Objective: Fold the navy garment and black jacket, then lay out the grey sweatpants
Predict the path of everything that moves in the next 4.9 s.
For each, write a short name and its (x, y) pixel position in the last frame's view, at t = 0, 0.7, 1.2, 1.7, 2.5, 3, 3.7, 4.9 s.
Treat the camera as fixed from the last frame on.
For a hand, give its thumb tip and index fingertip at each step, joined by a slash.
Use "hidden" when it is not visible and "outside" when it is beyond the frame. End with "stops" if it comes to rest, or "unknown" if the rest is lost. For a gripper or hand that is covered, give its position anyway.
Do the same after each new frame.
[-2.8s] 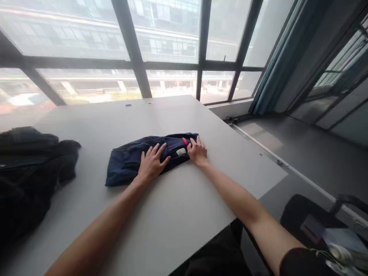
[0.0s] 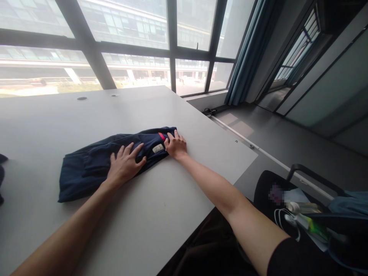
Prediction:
navy pants: (120, 159) (120, 159) (120, 159) (120, 159) (136, 150) (133, 147) (148, 134) (158, 131)
left hand: (146, 156)/(142, 143) (145, 157)/(142, 144) (146, 160)/(143, 148) (146, 163)/(143, 148) (141, 158)/(142, 145) (22, 151)/(24, 149) (59, 188)/(28, 167) (5, 226)/(27, 196)
right hand: (167, 140)/(168, 133) (167, 140)/(168, 133) (168, 143)/(169, 135) (169, 146)/(171, 138) (151, 149)/(151, 137) (164, 144)/(162, 136) (184, 133)/(181, 127) (197, 132)/(193, 124)

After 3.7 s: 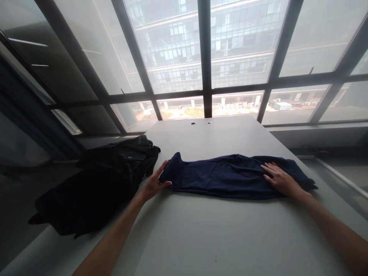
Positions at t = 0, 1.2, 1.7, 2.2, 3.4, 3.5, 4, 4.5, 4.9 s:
navy pants: (230, 176) (241, 179) (231, 180) stops
left hand: (171, 180)/(167, 162) (152, 186)/(161, 174) (152, 181)/(163, 172) (166, 181)/(171, 173) (199, 173)/(199, 165) (201, 176)/(201, 166) (194, 180)/(195, 169) (186, 182)/(187, 171) (187, 182)/(189, 171)
right hand: (264, 176)/(262, 165) (286, 181)/(281, 168) unknown

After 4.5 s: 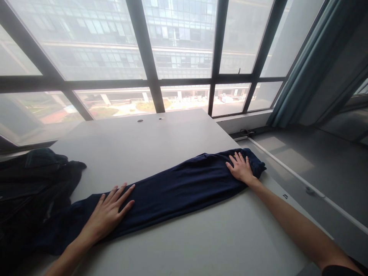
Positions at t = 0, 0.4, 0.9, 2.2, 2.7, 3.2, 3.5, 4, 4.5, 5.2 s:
navy pants: (168, 195) (168, 195) (168, 195) (169, 198) (153, 206) (171, 205) (172, 202) (175, 195) (197, 188) (167, 197)
left hand: (130, 202)/(133, 187) (131, 202)/(134, 186) (87, 220)/(91, 205) (18, 211)/(16, 203) (10, 184)/(3, 177) (176, 189)/(170, 168) (187, 220)/(194, 198) (168, 212)/(167, 204) unknown
right hand: (227, 163)/(229, 155) (243, 158)/(243, 150) (232, 168)/(231, 158) (168, 210)/(163, 193) (107, 214)/(115, 194) (162, 171)/(164, 166) (174, 172)/(175, 165) (210, 151)/(202, 139) (238, 161)/(230, 154) (232, 156)/(228, 151)

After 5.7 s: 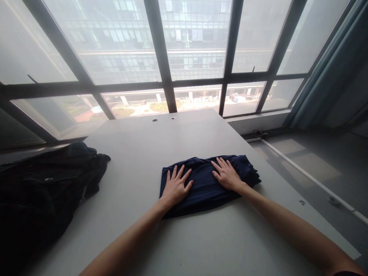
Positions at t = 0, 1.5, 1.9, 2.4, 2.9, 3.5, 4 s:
right hand: (213, 172)/(211, 162) (210, 174)/(208, 163) (204, 178)/(203, 166) (181, 179)/(181, 166) (184, 179)/(184, 168) (203, 174)/(202, 165) (194, 174)/(195, 163)

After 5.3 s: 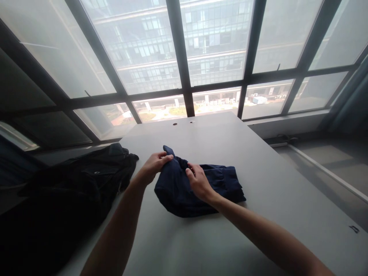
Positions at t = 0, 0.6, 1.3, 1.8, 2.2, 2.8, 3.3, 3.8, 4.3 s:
navy pants: (195, 189) (214, 185) (216, 188) (216, 188) (216, 188) (216, 188) (216, 188) (218, 185) (230, 167)
left hand: (176, 156)/(173, 159) (226, 156)/(223, 164) (228, 188)/(226, 171) (229, 191)/(226, 174) (211, 169)/(210, 160) (221, 198)/(221, 176) (210, 199)/(212, 179) (194, 215)/(199, 193) (189, 208)/(195, 191)
right hand: (187, 169)/(187, 163) (220, 156)/(221, 167) (232, 170)/(233, 160) (216, 168)/(222, 163) (220, 167)/(223, 162) (222, 180)/(221, 167) (221, 187)/(222, 172) (195, 212)/(196, 186) (215, 188)/(214, 170)

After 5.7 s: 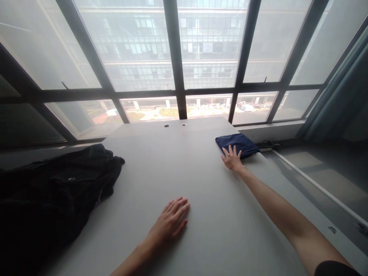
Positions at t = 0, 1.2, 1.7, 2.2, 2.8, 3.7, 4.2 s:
navy pants: (237, 146) (223, 155) stops
black jacket: (51, 203) (51, 203) (51, 203) (51, 203) (16, 235) (63, 255) (113, 244)
left hand: (183, 220)/(191, 206) (174, 209)/(174, 197) (92, 178)/(80, 168) (110, 188)/(80, 179) (79, 186)/(82, 179) (138, 231)/(151, 213) (180, 251)/(187, 231)
right hand: (222, 156)/(222, 149) (179, 210)/(172, 198) (178, 211)/(173, 199) (178, 210)/(173, 199) (178, 210)/(173, 200) (167, 213)/(161, 191) (187, 198)/(173, 196)

